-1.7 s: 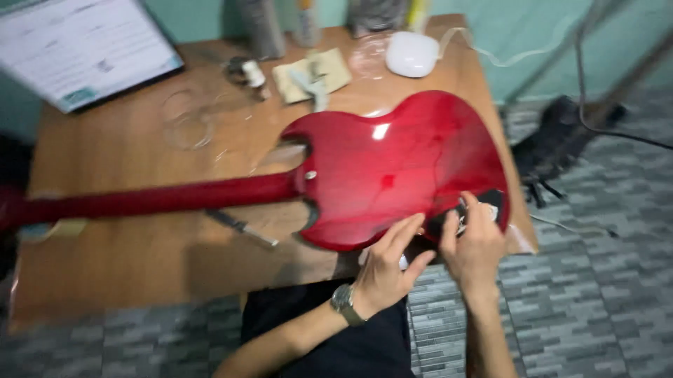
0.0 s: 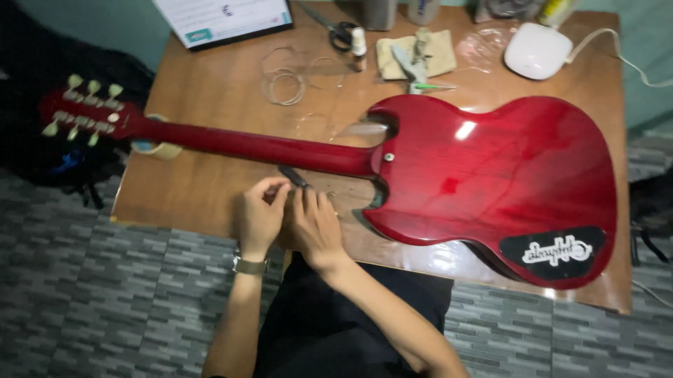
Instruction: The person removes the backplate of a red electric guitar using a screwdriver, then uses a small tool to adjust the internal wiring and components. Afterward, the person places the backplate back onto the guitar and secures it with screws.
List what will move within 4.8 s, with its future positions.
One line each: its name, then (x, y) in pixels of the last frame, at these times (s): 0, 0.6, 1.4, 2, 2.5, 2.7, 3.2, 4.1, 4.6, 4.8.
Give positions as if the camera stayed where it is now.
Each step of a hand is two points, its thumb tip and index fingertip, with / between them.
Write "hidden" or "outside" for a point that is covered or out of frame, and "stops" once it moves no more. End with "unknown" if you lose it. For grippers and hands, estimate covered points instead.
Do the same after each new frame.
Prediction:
black-handled screwdriver: (301, 183) (317, 220) (613, 270) (652, 290) (664, 291) (667, 264) (642, 225) (632, 225) stops
small metal screw: hidden hidden hidden (542, 277) (530, 268) hidden hidden hidden hidden hidden
left hand: (289, 185)/(290, 180) (300, 180)/(301, 175) (476, 252)/(479, 246) (537, 282)/(540, 269) (528, 274)/(533, 254) (529, 259)/(541, 238) (525, 236)/(548, 226) (521, 238)/(541, 226) (516, 235)/(533, 225) (518, 237)/(535, 226)
right hand: (304, 209)/(300, 188) (329, 231)/(324, 215) (619, 275)/(644, 255) (655, 299)/outside (634, 294)/outside (617, 266)/outside (603, 228)/(672, 198) (594, 228)/(658, 201) stops

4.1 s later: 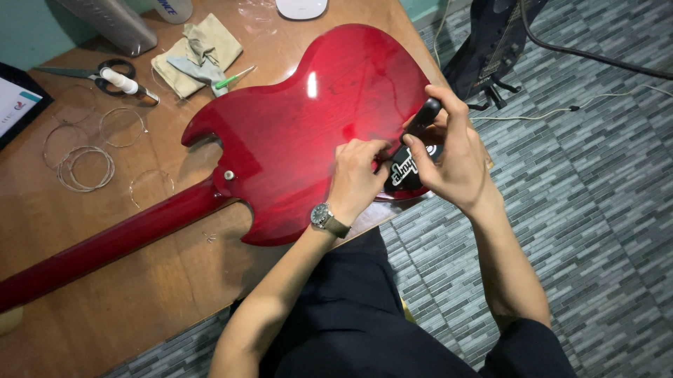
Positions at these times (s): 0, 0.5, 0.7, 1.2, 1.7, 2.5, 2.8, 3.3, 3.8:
black-handled screwdriver: (415, 125) (412, 124) (412, 125) (422, 127) (418, 125) (408, 132) (409, 132) (398, 135) (407, 133)
left hand: (386, 165)/(391, 147) (382, 164)/(386, 149) (384, 165)/(388, 149) (417, 205)/(417, 183) (425, 216)/(429, 178) (417, 206)/(426, 179) (435, 215)/(427, 177) (391, 190)/(394, 178) (385, 164)/(373, 138)
right hand: (410, 133)/(430, 86) (411, 133)/(430, 85) (410, 134)/(429, 86) (405, 135)/(429, 90) (408, 133)/(402, 95) (400, 139)/(403, 125) (397, 139)/(416, 127) (394, 135)/(408, 135) (404, 139)/(416, 129)

